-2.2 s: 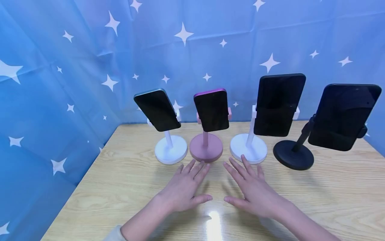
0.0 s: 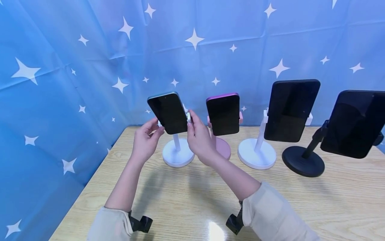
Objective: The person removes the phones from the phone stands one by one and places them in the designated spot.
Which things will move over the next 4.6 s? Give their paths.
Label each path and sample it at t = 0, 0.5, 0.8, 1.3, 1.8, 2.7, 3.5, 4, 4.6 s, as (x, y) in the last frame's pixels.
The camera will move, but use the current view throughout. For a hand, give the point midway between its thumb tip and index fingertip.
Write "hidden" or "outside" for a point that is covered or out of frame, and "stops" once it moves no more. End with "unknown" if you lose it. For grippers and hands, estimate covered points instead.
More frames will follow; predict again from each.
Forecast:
blue-edged phone: (168, 113) (169, 115) (171, 117) (175, 123) (185, 131) (241, 147) (262, 158) (261, 158) (259, 156)
white phone stand: (176, 142) (176, 143) (176, 143) (178, 150) (187, 163) (230, 180) (237, 185) (236, 185) (229, 192)
left hand: (167, 122) (168, 123) (168, 125) (171, 132) (181, 144) (230, 162) (244, 170) (243, 170) (259, 163)
right hand: (193, 116) (192, 119) (192, 121) (197, 126) (211, 137) (268, 153) (286, 167) (286, 166) (245, 151)

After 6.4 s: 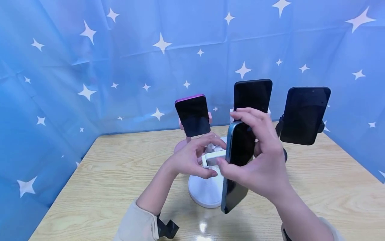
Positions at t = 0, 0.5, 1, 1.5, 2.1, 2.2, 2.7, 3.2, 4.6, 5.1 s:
blue-edged phone: hidden (279, 171) (269, 179) (261, 184) (250, 190) (249, 190) (246, 194) (244, 193) stops
white phone stand: (208, 179) (210, 178) (209, 179) (200, 180) (165, 167) (160, 163) (148, 151) (149, 146) stops
left hand: (226, 162) (225, 160) (225, 162) (210, 166) (165, 152) (159, 148) (147, 135) (150, 128) (148, 126) (149, 125)

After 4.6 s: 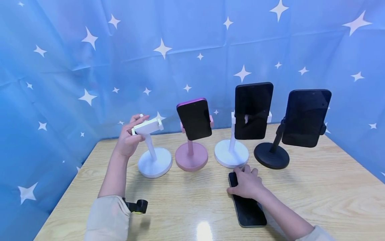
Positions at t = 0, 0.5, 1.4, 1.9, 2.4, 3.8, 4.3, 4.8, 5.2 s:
blue-edged phone: (247, 199) (247, 199) (249, 202) (257, 206) stops
pink-edged phone: (195, 120) (195, 120) (195, 120) (195, 120) (195, 120) (195, 121) (195, 126) (205, 144) (210, 152)
pink phone stand: (191, 147) (191, 147) (191, 147) (191, 147) (191, 147) (193, 148) (194, 153) (199, 176) (201, 183)
left hand: (150, 129) (151, 129) (150, 127) (151, 134) (179, 145) (191, 125) (189, 131) (195, 151) (198, 162)
right hand: (236, 181) (236, 182) (235, 182) (236, 181) (227, 164) (214, 124) (216, 130) (227, 147) (232, 155)

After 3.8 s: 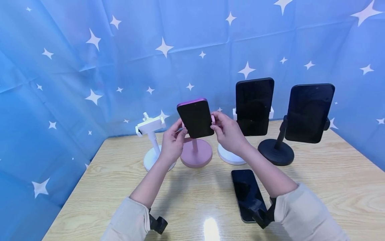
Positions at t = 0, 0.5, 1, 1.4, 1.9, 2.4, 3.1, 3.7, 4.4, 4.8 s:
pink-edged phone: (196, 118) (196, 123) (205, 141) (210, 149) (213, 153) (213, 154) (213, 154) (208, 151) (208, 149) (210, 153)
pink phone stand: (195, 145) (196, 150) (199, 172) (202, 179) (202, 181) (203, 182) (201, 181) (195, 184) (198, 183) (198, 182)
left hand: (192, 123) (190, 128) (196, 148) (198, 158) (202, 163) (204, 163) (206, 157) (211, 161) (208, 163) (209, 164)
right hand: (215, 121) (217, 127) (227, 144) (232, 151) (234, 156) (234, 156) (220, 145) (202, 141) (202, 140) (202, 145)

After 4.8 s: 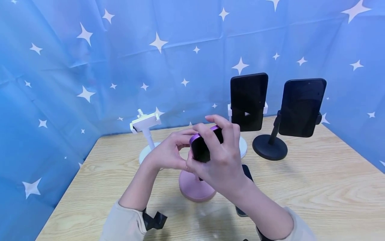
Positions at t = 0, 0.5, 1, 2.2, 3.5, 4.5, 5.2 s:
pink-edged phone: (206, 149) (210, 158) (215, 165) (274, 184) (270, 185) (273, 186) (279, 186)
pink phone stand: (194, 178) (192, 178) (194, 179) (190, 146) (188, 138) stops
left hand: (205, 160) (208, 159) (209, 156) (199, 129) (195, 118) (196, 117) (193, 114)
right hand: (198, 140) (200, 142) (204, 143) (262, 165) (259, 169) (260, 170) (263, 167)

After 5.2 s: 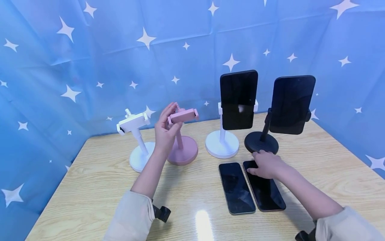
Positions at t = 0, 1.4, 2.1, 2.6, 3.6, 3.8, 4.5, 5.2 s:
black phone: (238, 100) (239, 100) (236, 105) (236, 111) (217, 139) (217, 141) (213, 147) (212, 147)
white phone stand: (222, 133) (224, 135) (223, 140) (219, 150) (199, 179) (199, 181) (198, 185) (197, 187)
left hand: (183, 113) (227, 105) (226, 111) (221, 120) (202, 150) (201, 154) (199, 160) (208, 150)
right hand: (255, 164) (258, 100) (256, 107) (258, 113) (240, 141) (238, 143) (236, 148) (227, 141)

